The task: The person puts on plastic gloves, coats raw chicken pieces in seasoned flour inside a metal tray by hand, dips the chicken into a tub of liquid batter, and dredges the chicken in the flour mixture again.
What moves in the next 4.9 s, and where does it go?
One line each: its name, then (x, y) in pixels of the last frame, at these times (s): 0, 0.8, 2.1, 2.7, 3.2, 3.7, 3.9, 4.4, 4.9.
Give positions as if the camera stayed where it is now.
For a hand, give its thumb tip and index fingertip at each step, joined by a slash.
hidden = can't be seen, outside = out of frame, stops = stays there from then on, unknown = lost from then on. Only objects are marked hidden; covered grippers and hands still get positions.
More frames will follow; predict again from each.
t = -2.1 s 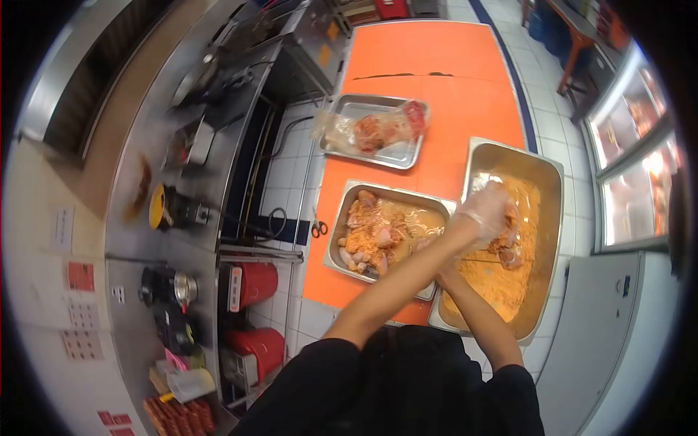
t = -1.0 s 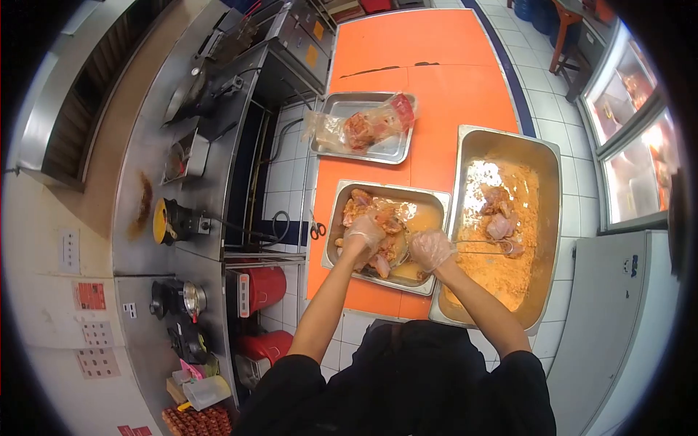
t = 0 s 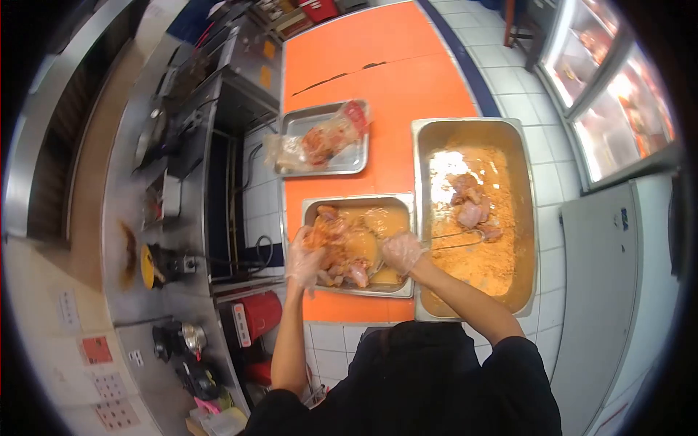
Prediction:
handful of raw chicken pieces: (318, 237) (468, 194) (480, 200) (480, 200) (480, 200) hidden hidden hidden hidden
handful of raw chicken pieces: hidden (329, 253) (326, 250) (319, 237) (314, 231) (464, 172) (451, 181) stops
left hand: (324, 249)/(318, 234) (456, 215)/(444, 192) (332, 260)/(330, 244) (331, 253)/(337, 230) (334, 249)/(334, 223) (482, 195)/(465, 163) (407, 218)/(389, 195) (345, 273)/(324, 260) (330, 273)/(317, 261)
right hand: (388, 249)/(392, 250) (392, 251)/(396, 250) (387, 245)/(392, 248) (388, 247)/(393, 248) (386, 250)/(392, 250) (384, 252)/(383, 238) (385, 248)/(389, 244) (389, 241)/(392, 242) (387, 237)/(393, 237)

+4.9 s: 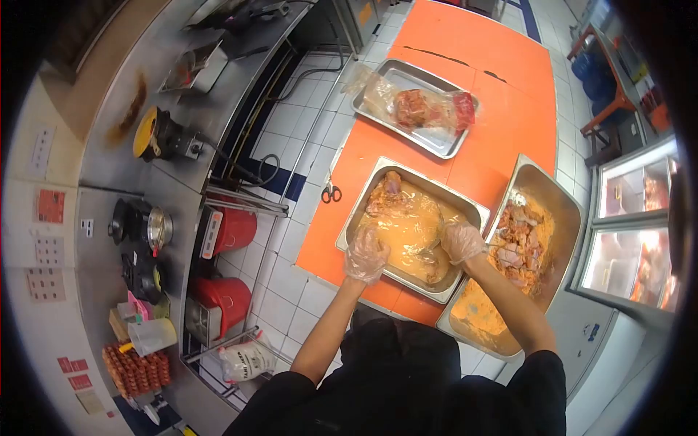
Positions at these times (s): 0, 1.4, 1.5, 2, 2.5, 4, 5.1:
wire skimmer with long handle: (425, 242) (409, 240) (410, 240) (408, 236) (405, 233) (408, 237) (403, 234)
handful of raw chicken pieces: (369, 240) (392, 221) (393, 220) (394, 218) (383, 233) (395, 231) (523, 233)
left hand: (381, 242)/(377, 224) (395, 244)/(380, 200) (394, 241)/(385, 201) (396, 233)/(396, 220) (394, 224)/(393, 214) (404, 255)/(408, 232) (538, 255)/(537, 228)
right hand: (449, 237)/(453, 239) (433, 251)/(442, 255) (433, 250)/(443, 253) (434, 249)/(444, 254) (434, 249)/(442, 253) (433, 250)/(440, 253) (432, 254)/(433, 246)

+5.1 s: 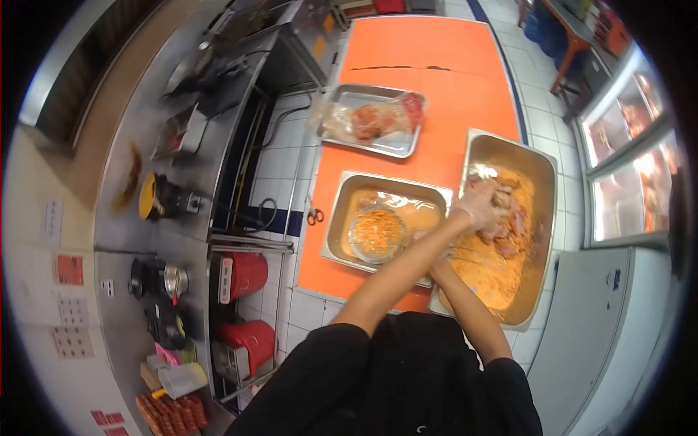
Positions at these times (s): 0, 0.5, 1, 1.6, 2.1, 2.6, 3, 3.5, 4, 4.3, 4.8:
wire skimmer with long handle: (378, 233) (413, 230) (381, 218) (377, 220) (377, 229) (375, 230) (378, 233) (380, 233) (381, 235) (403, 214) (395, 203)
pale raw chicken piece: hidden hidden (368, 209) (358, 218) (355, 211) (349, 210) (351, 212) (365, 189) (500, 230) (487, 245) (487, 245)
handful of battered chicken pieces: hidden hidden hidden hidden hidden (373, 220) (373, 224) (372, 226) (375, 231) (396, 211) (392, 201)
left hand: (505, 213)/(497, 188) (364, 218)/(358, 211) (354, 239)/(349, 240) (363, 230)/(342, 204) (370, 224)/(362, 203) (364, 210)/(359, 208) (363, 213)/(358, 211) (377, 198)/(370, 198) (499, 224)/(495, 222) (489, 202)/(488, 185) (349, 227)/(344, 215)
right hand: (409, 244)/(410, 238) (432, 223)/(433, 223) (409, 225)/(413, 226) (401, 222)/(413, 224) (399, 238)/(412, 242) (406, 243)/(414, 246) (408, 243)/(413, 246) (406, 246)/(410, 248) (409, 254)/(417, 259) (426, 228)/(425, 224) (423, 215)/(422, 214)

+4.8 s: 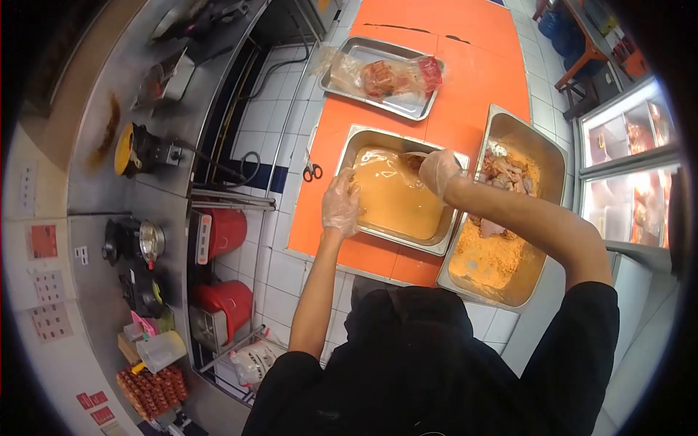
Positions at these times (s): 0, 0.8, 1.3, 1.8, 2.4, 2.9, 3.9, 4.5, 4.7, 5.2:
wire skimmer with long handle: (414, 167) (411, 200) (385, 193) (385, 191) (393, 191) (395, 193) (398, 196) (390, 195) (391, 196) (381, 195)
handful of battered chicken pieces: (411, 163) (412, 193) (372, 202) (365, 189) (376, 185) (381, 185) (381, 183) (364, 170) (374, 175) (492, 199)
battered chicken wing piece: hidden hidden hidden hidden (373, 221) (377, 223) (379, 223) (372, 219) (374, 219) (358, 205)
left hand: (360, 187)/(355, 174) (348, 196)/(340, 182) (344, 194)/(339, 185) (365, 200)/(347, 172) (387, 212)/(364, 172) (396, 214)/(367, 186) (374, 203)/(368, 195) (366, 174)/(354, 176) (375, 174)/(365, 173) (488, 210)/(484, 192)
right hand: (443, 183)/(442, 182) (440, 214)/(446, 211) (407, 208)/(418, 208) (401, 215)/(418, 219) (404, 219)/(416, 228) (406, 224)/(413, 234) (408, 228)/(412, 235) (406, 226)/(412, 233) (405, 228)/(412, 234) (403, 231)/(408, 232)

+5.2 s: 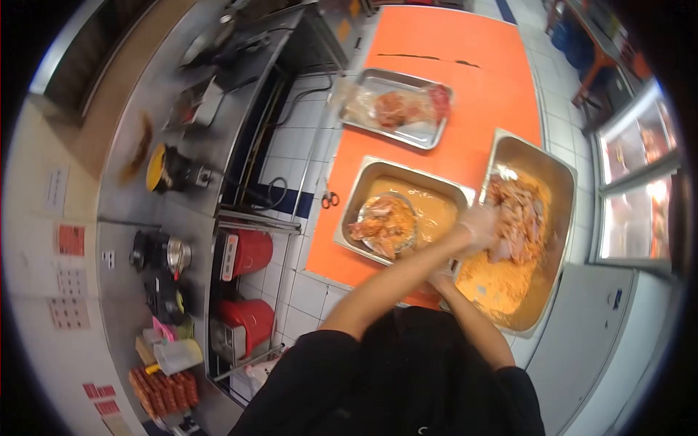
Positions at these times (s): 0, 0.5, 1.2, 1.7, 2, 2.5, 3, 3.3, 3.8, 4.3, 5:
wire skimmer with long handle: (389, 222) (397, 222) (397, 219) (393, 229) (398, 218) (440, 204) (431, 235) (408, 231) (384, 223) (411, 223) (421, 218)
handful of battered chicken pieces: (496, 223) (504, 240) (504, 240) (504, 240) hidden hidden hidden hidden hidden hidden hidden
battered chicken wing piece: (371, 231) (379, 227) (378, 219) (432, 203) (509, 210) (510, 225) stops
left hand: (490, 235)/(488, 217) (393, 241)/(387, 208) (378, 235)/(374, 202) (437, 221)/(439, 186) (514, 240)/(515, 212) (450, 178)/(438, 155) (377, 220)/(371, 212) (372, 221)/(368, 215) (358, 220)/(360, 215) (351, 211)/(352, 207) (355, 216)/(357, 211)
right hand: (409, 256)/(415, 257) (407, 251)/(415, 259) (409, 248)/(417, 253) (407, 250)/(415, 255) (413, 255)/(420, 253) (467, 204)/(469, 197) (460, 252)/(461, 248) (429, 271)/(434, 266) (391, 249)/(407, 257) (419, 255)/(432, 259) (433, 254)/(438, 248)

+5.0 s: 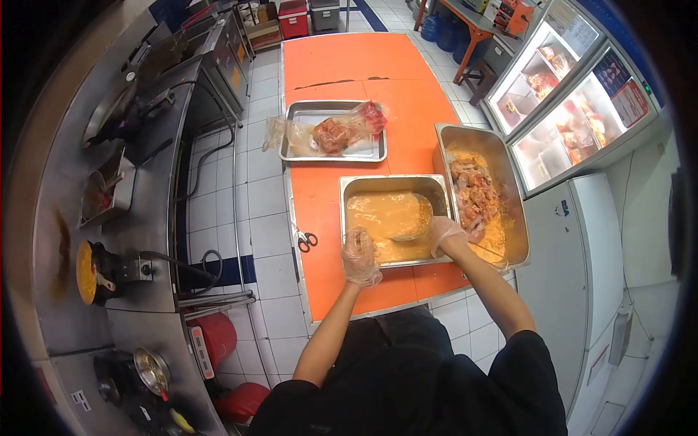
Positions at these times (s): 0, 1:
wire skimmer with long handle: (409, 218) (412, 239)
left hand: (368, 236)/(366, 231) (387, 223)/(382, 216)
right hand: (434, 241)/(434, 235) (457, 243)/(459, 219)

